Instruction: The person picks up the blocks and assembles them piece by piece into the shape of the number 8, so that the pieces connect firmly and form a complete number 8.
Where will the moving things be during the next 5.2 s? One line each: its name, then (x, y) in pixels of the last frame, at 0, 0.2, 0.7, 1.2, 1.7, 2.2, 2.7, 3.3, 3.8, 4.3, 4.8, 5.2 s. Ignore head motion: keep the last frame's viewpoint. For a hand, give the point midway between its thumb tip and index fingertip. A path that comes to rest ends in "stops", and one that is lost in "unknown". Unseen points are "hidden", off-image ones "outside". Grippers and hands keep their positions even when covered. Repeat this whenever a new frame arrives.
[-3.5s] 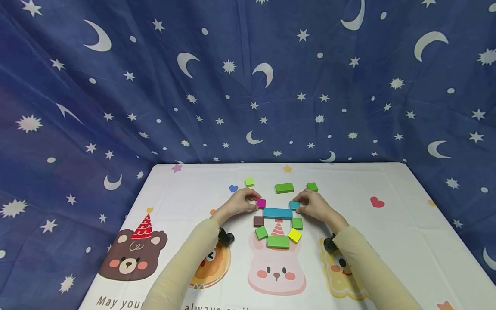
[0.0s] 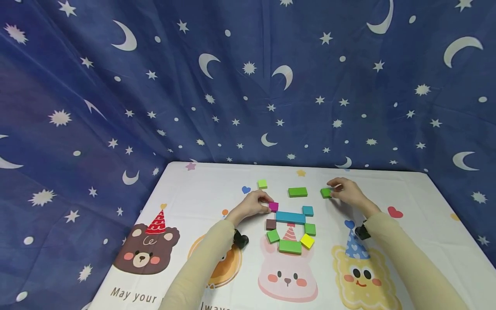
small green square block: (325, 193) (326, 193) (326, 193) (326, 193) (326, 193) (325, 193) (321, 193) (316, 196) (311, 198) (307, 199) stops
right hand: (328, 189) (326, 190) (326, 192) (326, 192) (326, 193) (325, 192) (322, 192) (316, 194) (310, 197) (306, 198) stops

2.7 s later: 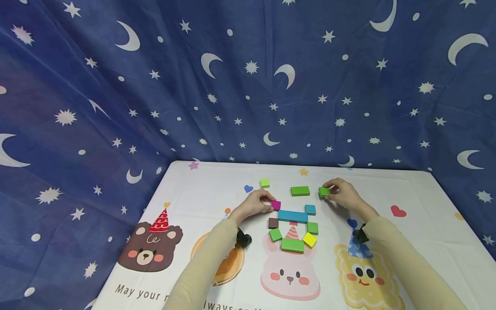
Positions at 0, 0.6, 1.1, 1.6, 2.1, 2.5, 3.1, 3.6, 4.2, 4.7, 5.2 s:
small green square block: (324, 192) (318, 195) (313, 197) (310, 198) stops
left hand: (273, 205) (274, 206) (274, 205) (274, 205) (274, 206) (274, 205) (274, 205) (274, 205) (273, 206) (274, 203) (268, 195)
right hand: (324, 191) (318, 193) (312, 196) (309, 197) stops

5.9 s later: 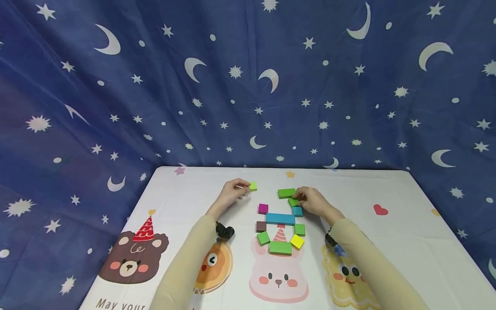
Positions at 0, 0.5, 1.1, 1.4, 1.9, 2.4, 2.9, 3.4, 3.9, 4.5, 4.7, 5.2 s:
lime green square block: (253, 186) (252, 186) (252, 187) (252, 186) (252, 186) (251, 187) (251, 190) (252, 192) (258, 195) (264, 197) stops
left hand: (249, 187) (247, 183) (250, 186) (250, 187) (250, 187) (249, 187) (249, 189) (249, 191) (256, 194) (262, 196) stops

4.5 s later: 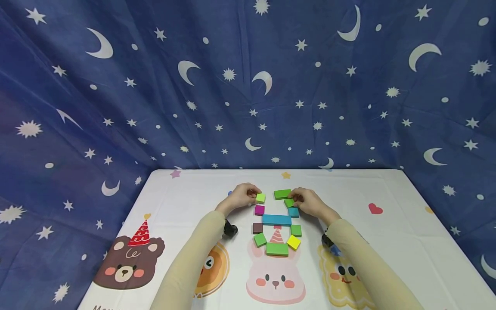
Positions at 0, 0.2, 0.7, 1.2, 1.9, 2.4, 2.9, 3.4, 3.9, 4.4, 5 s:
right hand: (291, 201) (291, 201) (290, 201) (291, 201) (291, 201) (291, 201) (290, 201) (291, 200) (288, 193) (280, 192) (277, 194)

